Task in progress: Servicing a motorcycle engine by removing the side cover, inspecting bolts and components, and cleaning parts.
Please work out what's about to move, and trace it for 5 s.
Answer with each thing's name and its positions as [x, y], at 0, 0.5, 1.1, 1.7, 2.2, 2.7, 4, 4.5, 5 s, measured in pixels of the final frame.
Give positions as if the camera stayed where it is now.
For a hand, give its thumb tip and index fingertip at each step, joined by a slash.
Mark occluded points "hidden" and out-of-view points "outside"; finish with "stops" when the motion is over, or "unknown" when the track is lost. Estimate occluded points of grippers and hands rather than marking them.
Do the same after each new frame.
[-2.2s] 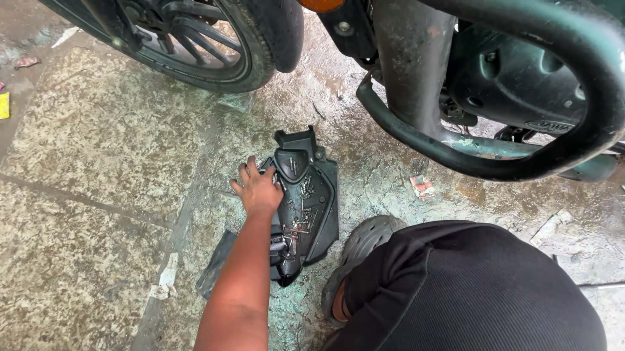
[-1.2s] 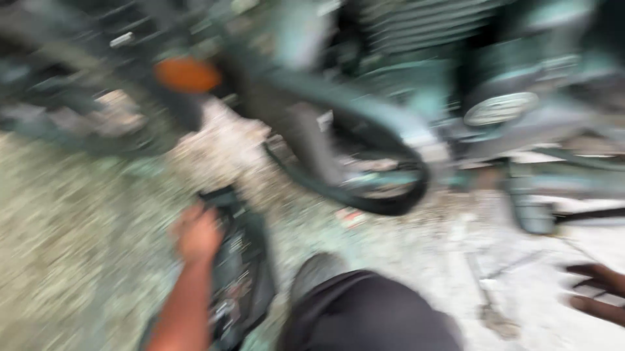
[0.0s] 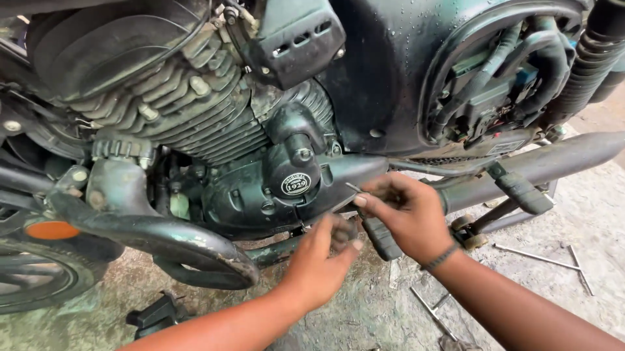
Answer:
small steel bolt: [353, 187] [321, 172] [319, 167] [319, 169] [319, 168] hidden hidden outside hidden
left hand: [357, 244]/[345, 228] [334, 225]/[330, 225] [335, 229]/[326, 229] [334, 228]/[324, 227] [335, 224]/[326, 227] [331, 244]/[327, 235] [241, 277]/[262, 266] outside outside
right hand: [360, 202]/[361, 192] [329, 181]/[324, 171] [320, 173]/[324, 162] [321, 174]/[319, 164] [322, 172]/[320, 165] [330, 184]/[325, 170] unknown

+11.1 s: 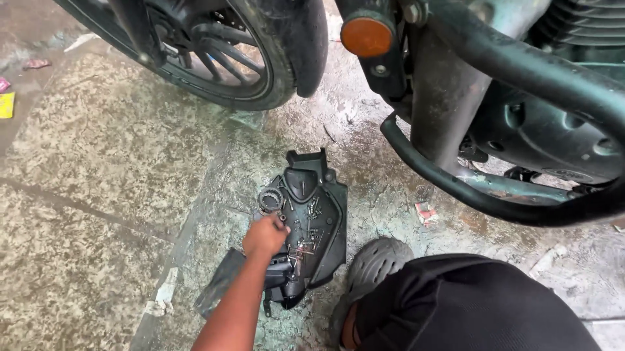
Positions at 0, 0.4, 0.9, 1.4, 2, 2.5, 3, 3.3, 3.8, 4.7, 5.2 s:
long steel bolt: hidden hidden [300, 217] hidden hidden outside outside outside outside stops
T-handle socket wrench with dark sleeve: hidden [605, 350] [605, 350] [605, 350] [605, 350] [605, 350] [605, 350] [605, 350] [605, 350] outside outside
left hand: [287, 232]/[281, 230] [304, 225]/[298, 224] [302, 225]/[294, 225] [609, 287]/outside outside outside/[606, 228] outside/[584, 223] outside/[571, 207] [606, 240]/[567, 216] outside/[616, 230] outside/[616, 221]

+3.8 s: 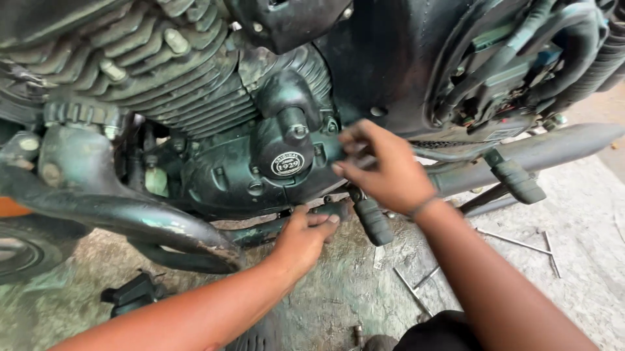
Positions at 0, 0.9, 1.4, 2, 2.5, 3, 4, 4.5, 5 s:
T-handle socket wrench with dark sleeve: [426, 278] [439, 278] [508, 300] [379, 288] [376, 274] [365, 277] [384, 270] stops
left hand: [338, 219]/[322, 207] [377, 205]/[342, 206] [375, 208]/[336, 201] [369, 200]/[363, 209] [376, 202]/[375, 223] [372, 196]/[373, 201] [372, 187]/[372, 189] stops
right hand: [343, 166]/[353, 142] [414, 294]/[427, 299] [534, 306]/[530, 320] outside/[400, 309] [411, 339]/[404, 297] [420, 342]/[397, 343] [429, 345]/outside [413, 349]/[419, 344] outside

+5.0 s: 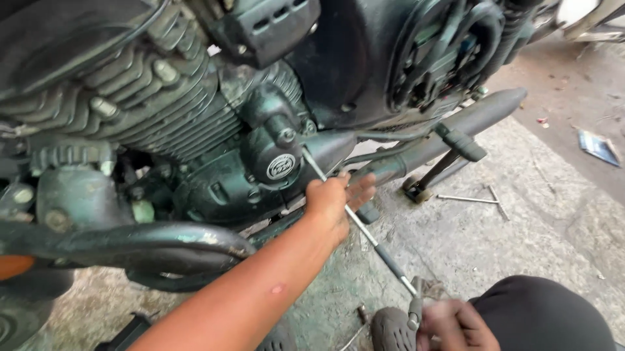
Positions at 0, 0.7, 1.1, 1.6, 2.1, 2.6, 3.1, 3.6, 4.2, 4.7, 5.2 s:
T-handle socket wrench with dark sleeve: [371, 239] [367, 232] [365, 235] [371, 240] [370, 232] [365, 238] [368, 236] [368, 232] [375, 223] [375, 220] [385, 206]
left hand: [343, 174]/[343, 174] [337, 171]/[339, 171] [339, 169]/[341, 171] [341, 172]/[345, 173] [339, 169]/[344, 171] [341, 172]/[345, 172] [342, 169]/[346, 172] [339, 172]/[344, 173] [350, 166]/[349, 159] [368, 190]/[365, 184] [378, 184]/[364, 176]
right hand: [442, 308]/[435, 317] [420, 290]/[410, 311] [414, 304]/[411, 307] [413, 302]/[420, 290] [425, 287]/[409, 296] [402, 307]/[410, 300] [416, 296]/[415, 291] [425, 277]/[399, 292] [401, 268]/[398, 253] [405, 253]/[396, 244] [433, 268]/[426, 281]

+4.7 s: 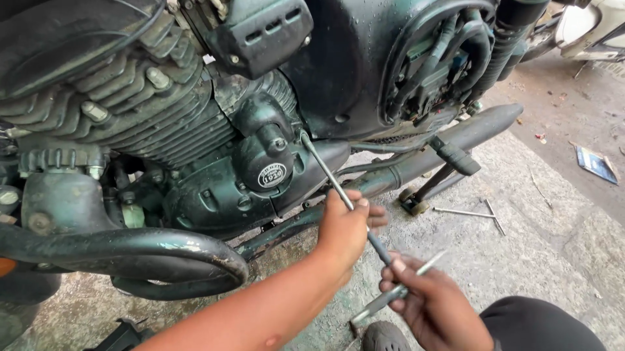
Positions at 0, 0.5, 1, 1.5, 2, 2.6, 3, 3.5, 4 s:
T-handle socket wrench with dark sleeve: [369, 234] [379, 220] [378, 219] [371, 230] stops
left hand: [362, 204]/[360, 198] [372, 198]/[359, 189] [366, 195]/[353, 184] [358, 194]/[346, 182] [357, 193]/[345, 184] [351, 187]/[338, 178] [353, 187]/[340, 176] [353, 187]/[337, 175] [353, 185]/[336, 172]
right hand: [398, 268]/[389, 258] [426, 283]/[419, 297] [428, 285]/[426, 285] [421, 287]/[421, 296] [412, 292]/[419, 291] [420, 295]/[420, 293] [410, 286]/[421, 277] [409, 284]/[414, 281] [376, 282]/[394, 253]

